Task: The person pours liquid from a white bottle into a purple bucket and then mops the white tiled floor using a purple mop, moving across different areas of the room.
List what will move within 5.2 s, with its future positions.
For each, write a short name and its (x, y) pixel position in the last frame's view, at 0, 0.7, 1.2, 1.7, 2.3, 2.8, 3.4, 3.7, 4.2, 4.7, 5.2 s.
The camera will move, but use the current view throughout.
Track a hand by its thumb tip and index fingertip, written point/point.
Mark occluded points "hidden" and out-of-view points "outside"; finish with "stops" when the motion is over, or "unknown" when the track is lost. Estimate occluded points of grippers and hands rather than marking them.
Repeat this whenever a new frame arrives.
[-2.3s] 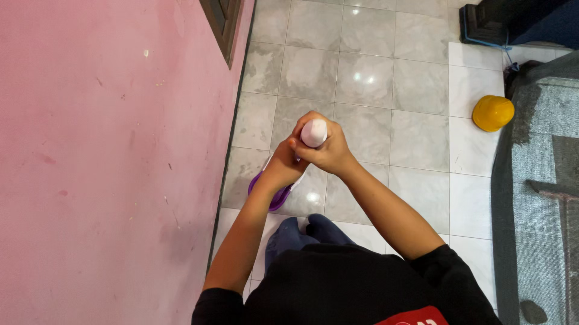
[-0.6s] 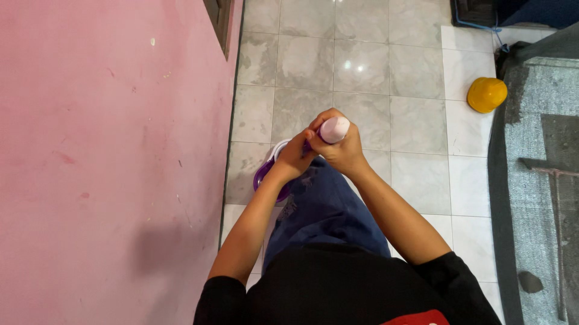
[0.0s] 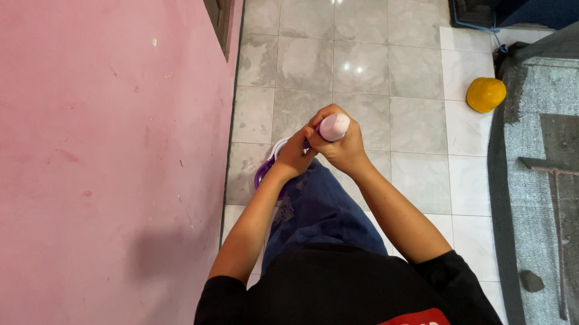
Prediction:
purple spin mop: (316, 138) (312, 140) (310, 139) (314, 140) (327, 112) (322, 107) (276, 123) (274, 121) (303, 128) (314, 134) (316, 137)
left hand: (318, 148)/(318, 129) (317, 150)/(314, 133) (314, 152)/(312, 135) (323, 150)/(321, 135) (334, 128)/(331, 113) (334, 124)/(332, 103) (292, 129)/(286, 109) (291, 124)/(283, 107) (314, 136)/(309, 115) (323, 143)/(320, 130) (319, 148)/(317, 136)
right hand: (306, 132)/(315, 125) (302, 136)/(310, 128) (299, 136)/(308, 126) (310, 131)/(322, 119) (330, 83)/(350, 70) (311, 68)/(334, 45) (251, 95)/(266, 77) (250, 97)/(261, 77) (297, 113)/(309, 99) (312, 122)/(325, 109) (309, 131)/(320, 118)

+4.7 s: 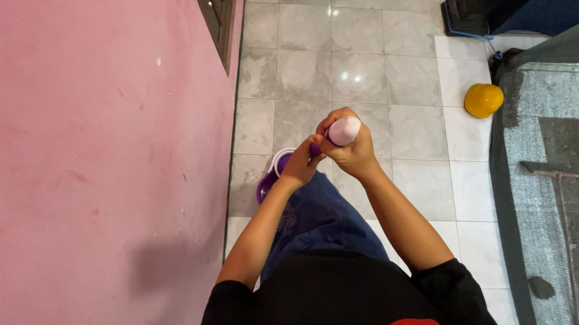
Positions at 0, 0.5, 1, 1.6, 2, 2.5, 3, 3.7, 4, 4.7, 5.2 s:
purple spin mop: (317, 148) (318, 151) (321, 152) (320, 149) (321, 156) (327, 148) (330, 145) (331, 149) (328, 151) (336, 141) (323, 158)
left hand: (325, 156)/(321, 143) (321, 161)/(319, 149) (328, 158)/(325, 143) (327, 156)/(321, 145) (319, 160)/(315, 151) (327, 152)/(327, 141) (330, 153)/(333, 144) (329, 157)/(329, 150) (330, 155)/(330, 149) (335, 150)/(333, 143) (329, 161)/(327, 156)
right hand: (315, 138)/(327, 125) (312, 146)/(322, 134) (320, 143)/(333, 124) (326, 140)/(335, 125) (321, 154)/(327, 143) (323, 149)/(327, 140) (324, 144)/(331, 141) (325, 154)/(334, 150) (320, 149)/(327, 148) (329, 139)/(337, 137) (320, 157)/(325, 156)

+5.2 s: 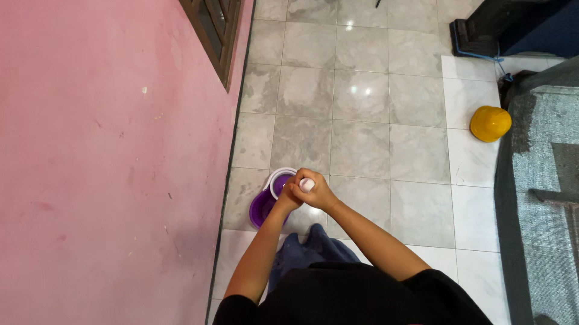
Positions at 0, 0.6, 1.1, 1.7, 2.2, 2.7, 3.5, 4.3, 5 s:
purple spin mop: (300, 185) (310, 177) (301, 190) (306, 184) (309, 179) (300, 188) (302, 187) (308, 177) (312, 171)
left hand: (310, 186)/(308, 182) (319, 179)/(320, 173) (314, 191)/(313, 188) (314, 183)/(313, 179) (316, 182)/(317, 178) (310, 188)/(310, 185) (312, 188)/(311, 183) (318, 180)/(319, 176) (322, 175)/(321, 171)
right hand: (292, 187)/(298, 186) (294, 177)/(305, 177) (294, 194)/(302, 194) (294, 184)/(303, 183) (300, 181)/(307, 180) (293, 191)/(298, 188) (296, 189)/(302, 187) (302, 177)/(309, 177) (299, 171)/(307, 170)

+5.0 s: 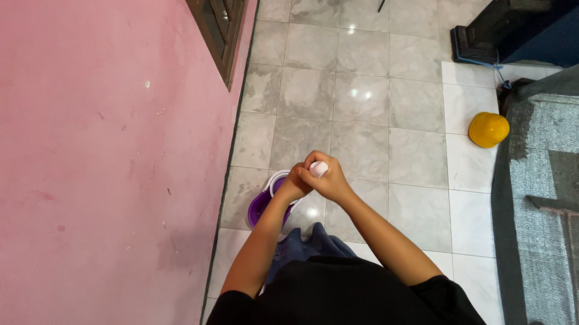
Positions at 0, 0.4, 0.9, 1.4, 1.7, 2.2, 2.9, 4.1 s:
purple spin mop: (311, 172) (296, 185) (296, 172) (273, 182) (249, 184) (230, 188) (246, 181) (255, 181)
left hand: (321, 176)/(320, 172) (311, 185)/(311, 180) (306, 174)/(305, 170) (288, 183)/(287, 181) (265, 182)/(264, 180) (249, 184)/(247, 182) (262, 180)/(260, 175) (265, 183)/(263, 177)
right hand: (298, 171)/(306, 170) (288, 189)/(294, 186) (279, 172)/(286, 170) (256, 187)/(263, 183) (231, 190)/(239, 186) (212, 196)/(218, 191) (232, 188)/(238, 182) (238, 187)/(248, 182)

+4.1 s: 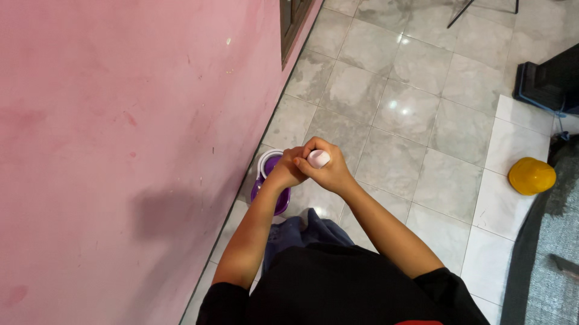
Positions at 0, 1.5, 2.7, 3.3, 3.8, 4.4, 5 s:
purple spin mop: (308, 162) (283, 163) (291, 141) (440, 261) outside outside outside
left hand: (312, 167)/(311, 161) (296, 165)/(290, 158) (306, 144)/(297, 134) (464, 276)/(460, 254) outside outside outside
right hand: (298, 162)/(307, 160) (313, 152)/(302, 163) (347, 141)/(334, 139) outside/(509, 275) outside outside outside

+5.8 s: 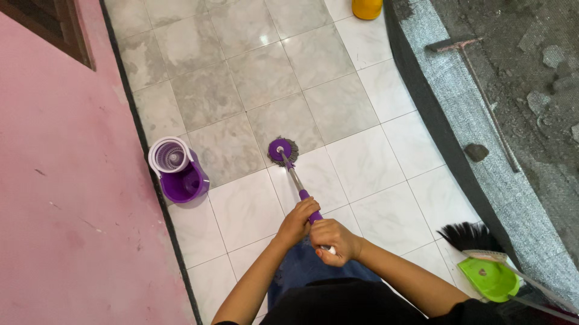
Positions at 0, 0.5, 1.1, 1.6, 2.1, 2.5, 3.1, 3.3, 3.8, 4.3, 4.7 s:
purple spin mop: (301, 190) (305, 230) (297, 164) (306, 144) (302, 113) (276, 55) (262, 24) (268, 18) (300, 7) (337, 10) (356, 45)
left hand: (309, 219)/(317, 207) (327, 283)/(332, 260) (312, 205)/(316, 191) (322, 185)/(327, 172) (317, 157)/(322, 141) (292, 99)/(296, 88) (277, 64)/(282, 55) (282, 61)/(286, 52) (305, 51)/(313, 45) (332, 51)/(341, 49) (332, 80)/(343, 80)
right hand: (320, 254)/(323, 250) (332, 311)/(329, 310) (313, 223)/(313, 222) (327, 195)/(328, 194) (316, 155)/(318, 156) (287, 92)/(288, 92) (269, 61)/(270, 61) (274, 55)/(275, 53) (302, 40)/(304, 40) (330, 32)/(333, 36) (323, 54)/(324, 58)

